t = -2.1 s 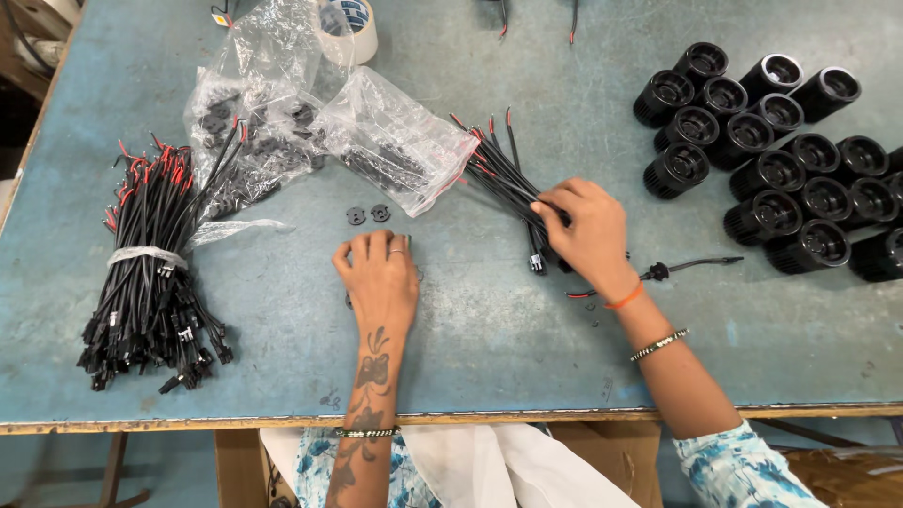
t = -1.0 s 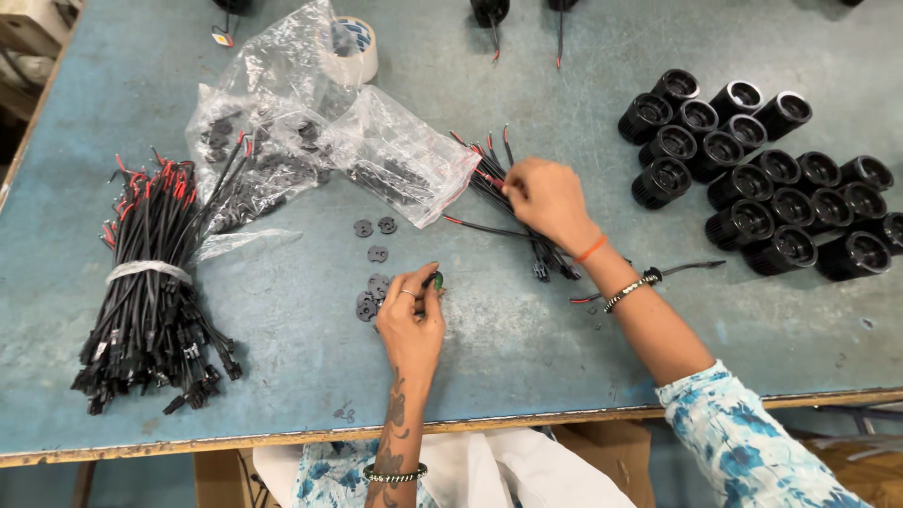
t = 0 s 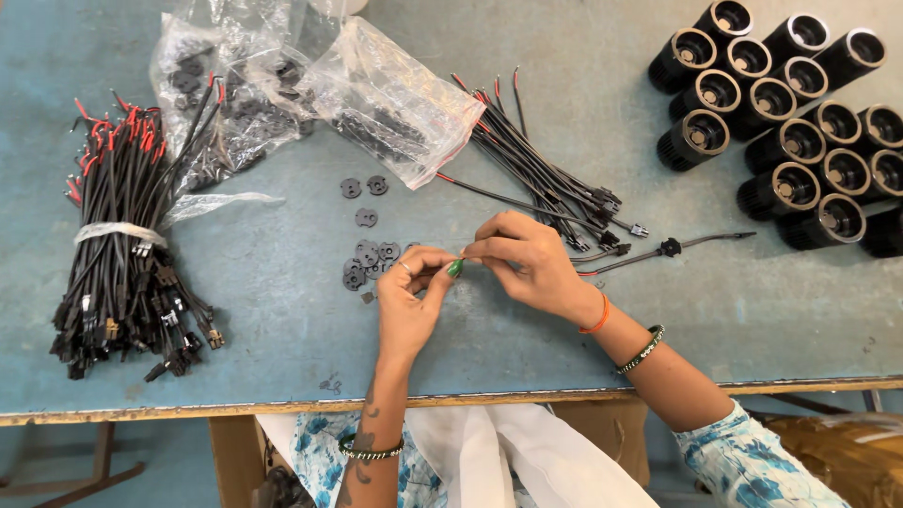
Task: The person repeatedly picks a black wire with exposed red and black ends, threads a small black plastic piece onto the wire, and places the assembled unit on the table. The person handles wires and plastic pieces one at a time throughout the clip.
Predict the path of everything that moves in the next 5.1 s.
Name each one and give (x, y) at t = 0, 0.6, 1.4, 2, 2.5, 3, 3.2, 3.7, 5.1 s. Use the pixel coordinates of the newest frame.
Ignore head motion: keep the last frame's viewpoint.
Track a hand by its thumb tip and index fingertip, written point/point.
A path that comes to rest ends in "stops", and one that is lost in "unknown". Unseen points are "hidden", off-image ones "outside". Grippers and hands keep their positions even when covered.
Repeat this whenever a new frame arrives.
black wire with red tip and connector: (543, 257) (553, 250) (533, 263) (522, 270) (516, 270) (516, 270) (525, 275) (508, 292) (514, 275)
small black plastic disc: (453, 264) (455, 260) (447, 272) (445, 280) (448, 266) (450, 269) (454, 272) (439, 264) (453, 273)
left hand: (452, 264)/(455, 262) (455, 268)/(449, 251) (451, 280)/(441, 259) (454, 287)/(444, 260) (442, 277)/(444, 258) (442, 276)/(444, 260) (443, 274)/(432, 244) (423, 266)/(403, 256) (445, 279)/(451, 260)
right hand: (483, 260)/(470, 252) (481, 257)/(480, 246) (461, 281)/(457, 271) (460, 282)/(456, 272) (460, 276)/(455, 267) (463, 277)/(455, 258) (455, 290)/(452, 262) (466, 271)/(447, 244) (465, 283)/(464, 272)

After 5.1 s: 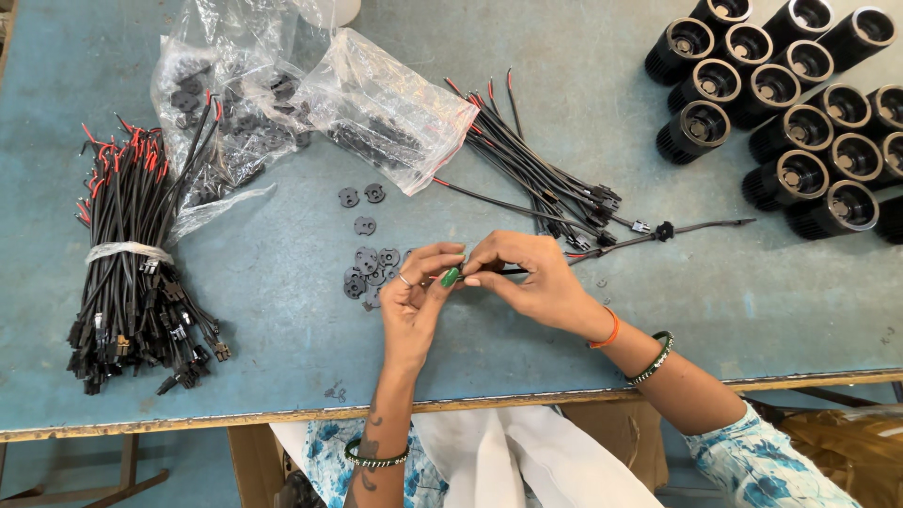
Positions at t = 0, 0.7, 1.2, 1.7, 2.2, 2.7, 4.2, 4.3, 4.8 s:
black wire with red tip and connector: (519, 270) (521, 267) (530, 268) (522, 266) (517, 261) (549, 268) (540, 253) (541, 250) (534, 247)
left hand: (453, 276)/(458, 257) (454, 283)/(448, 250) (464, 289)/(460, 263) (466, 284)/(462, 263) (449, 275)/(450, 272) (443, 259)/(445, 254) (435, 240)/(431, 224) (424, 269)/(418, 253) (446, 273)/(444, 258)
right hand: (472, 279)/(471, 268) (475, 274)/(470, 264) (480, 279)/(474, 273) (483, 273)/(466, 260) (481, 278)/(480, 264) (489, 269)/(477, 255) (491, 257)/(487, 249) (489, 256)/(487, 248) (471, 260)/(471, 247)

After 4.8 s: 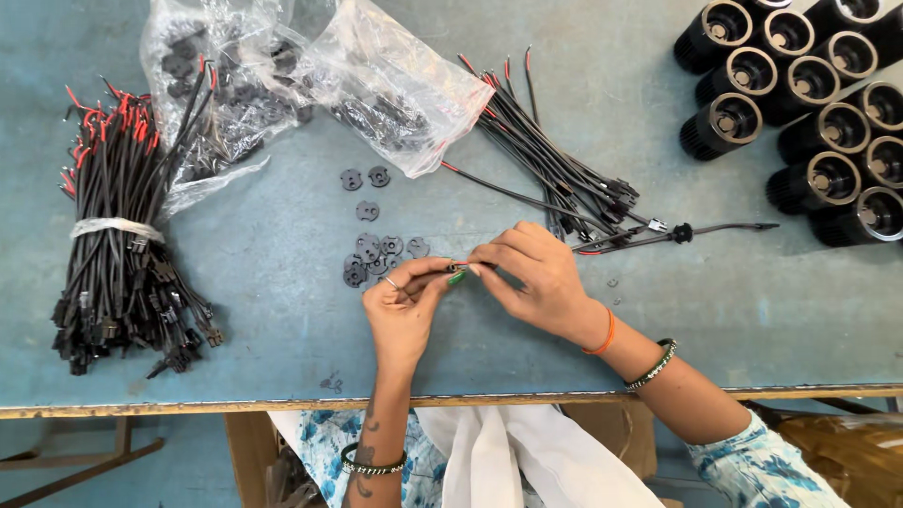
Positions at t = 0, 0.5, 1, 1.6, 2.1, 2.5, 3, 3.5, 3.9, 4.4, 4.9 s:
black wire with red tip and connector: (543, 257) (544, 266) (543, 263) (534, 266) (529, 291) (532, 297) (516, 302) (488, 285) (527, 244) (690, 275) (690, 275)
small black plastic disc: hidden (495, 273) (483, 262) (464, 272) (465, 284) (480, 290) (500, 298) (500, 288) (559, 255) (682, 280) (682, 280)
left hand: (447, 277)/(445, 261) (451, 278)/(452, 268) (456, 276)/(454, 263) (449, 270)/(455, 275) (451, 272)/(453, 286) (455, 279)/(457, 290) (423, 276)/(435, 282) (394, 277)/(404, 285) (426, 283)/(430, 296) (413, 282)/(420, 293) (413, 287)/(423, 297)
right hand: (475, 269)/(476, 256) (477, 275)/(474, 265) (483, 272)/(471, 254) (470, 287)/(465, 264) (474, 295)/(477, 278) (484, 305)/(497, 288) (492, 308)/(511, 295) (499, 297)/(514, 285) (540, 251)/(523, 244) (702, 223)/(688, 206) (523, 182)/(524, 171)

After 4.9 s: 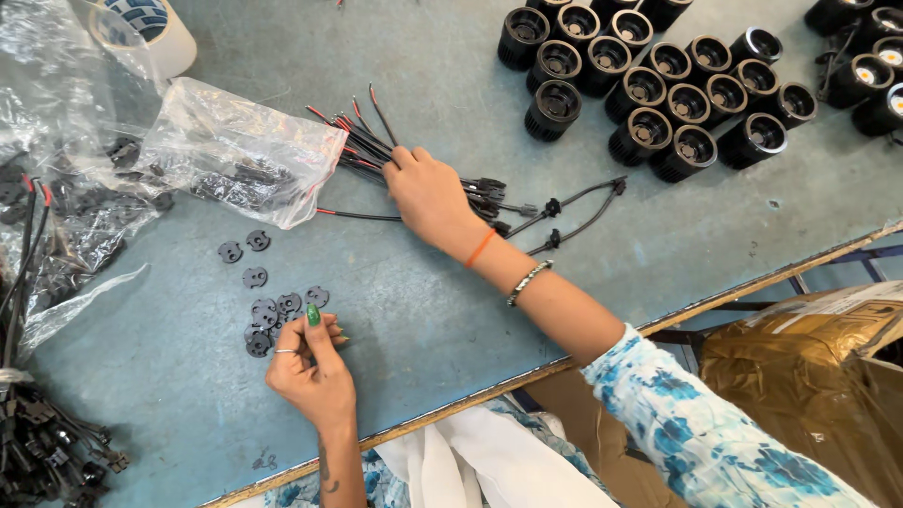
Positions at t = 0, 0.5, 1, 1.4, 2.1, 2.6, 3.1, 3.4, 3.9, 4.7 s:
black wire with red tip and connector: hidden (409, 163) (388, 223) (396, 208) (413, 211) (413, 217) (395, 217) (395, 224) (399, 224) (408, 224)
small black plastic disc: (317, 296) (317, 296) (317, 296) (317, 291) (317, 282) (320, 278) (327, 280) (315, 287) (327, 287) (337, 277)
left hand: (312, 312)/(328, 320) (325, 303)/(335, 302) (338, 298)/(337, 282) (314, 305)/(307, 282) (327, 283)/(310, 277) (327, 280)/(313, 259) (334, 290)/(315, 265) (321, 288)/(315, 278) (337, 290)/(334, 295) (343, 291)/(335, 281)
right hand: (396, 188)/(394, 177) (414, 167)/(412, 163) (386, 237)/(374, 231) (355, 262)/(334, 258) (354, 258)/(344, 248) (356, 264)/(345, 256) (347, 260)/(336, 252) (346, 274)/(338, 265) (339, 288)/(335, 278) (352, 275)/(349, 266)

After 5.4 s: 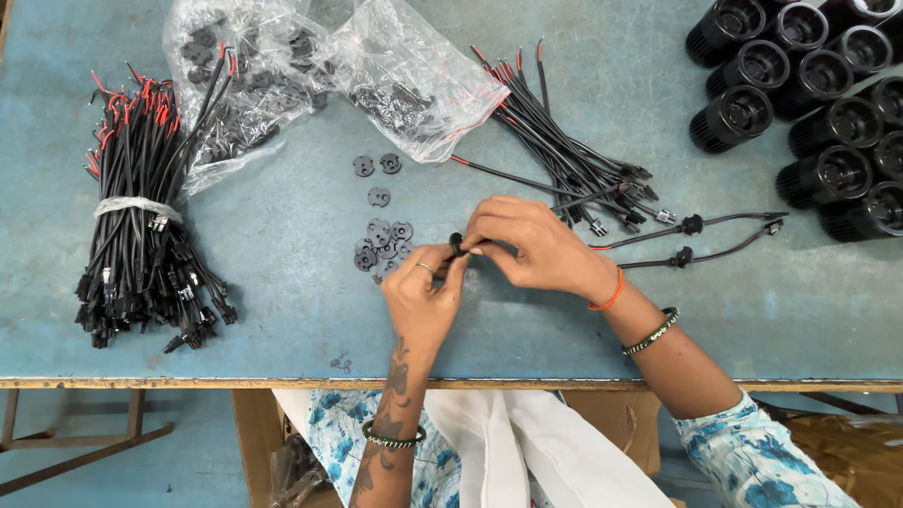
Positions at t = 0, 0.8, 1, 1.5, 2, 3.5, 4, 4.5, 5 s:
black wire with red tip and connector: (547, 213) (540, 231) (540, 233) (528, 249) (527, 250) (526, 257) (513, 250) (525, 241) (530, 231)
left hand: (462, 255)/(451, 250) (449, 251)/(456, 252) (445, 249)/(451, 250) (441, 248)/(454, 246) (440, 247)/(450, 242) (445, 242)/(451, 243) (426, 242)/(435, 243) (438, 249)/(434, 231) (463, 258)/(454, 231)
right hand: (477, 252)/(473, 244) (465, 270)/(451, 241) (465, 266)/(462, 238) (459, 263)/(460, 241) (460, 262)/(470, 241) (486, 247)/(463, 244) (467, 238)/(459, 228) (468, 246)/(462, 236) (482, 242)/(478, 234)

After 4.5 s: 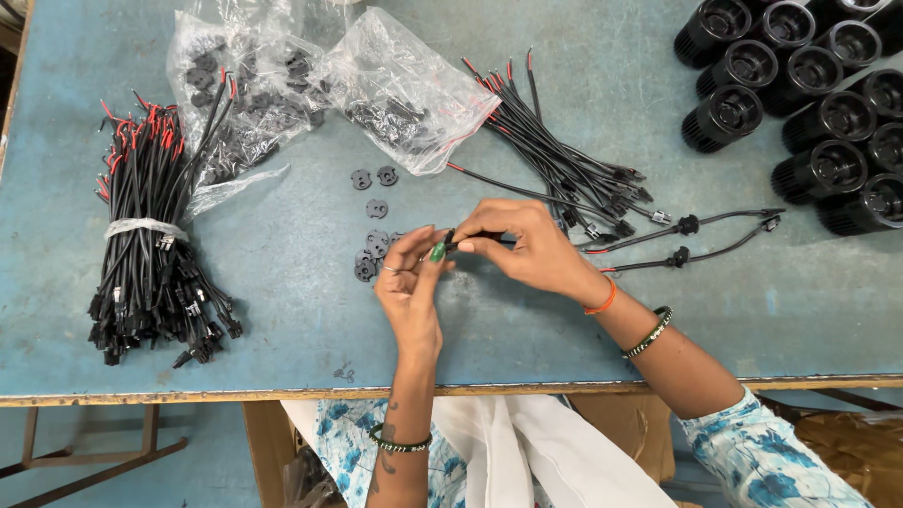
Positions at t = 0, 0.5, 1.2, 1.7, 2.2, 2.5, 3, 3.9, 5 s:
black wire with red tip and connector: (519, 241) (523, 231) (521, 228) (508, 240) (503, 245) (535, 221) (554, 204) (562, 215) (513, 221)
small black plastic disc: (449, 238) (460, 246) (461, 244) (464, 248) (482, 243) (516, 209) (542, 195) (552, 198) hidden
left hand: (435, 252)/(431, 236) (461, 261)/(450, 234) (461, 262)/(448, 232) (447, 257)/(446, 239) (435, 253)/(438, 240) (370, 240)/(367, 223) (452, 175)/(456, 163) (454, 164)/(456, 154) (443, 258)/(438, 246)
right hand: (464, 248)/(457, 238) (477, 243)/(473, 236) (481, 238)/(475, 211) (469, 268)/(460, 244) (465, 252)/(461, 237) (489, 217)/(486, 205) (517, 189)/(507, 172) (527, 195)/(513, 173) (474, 233)/(470, 221)

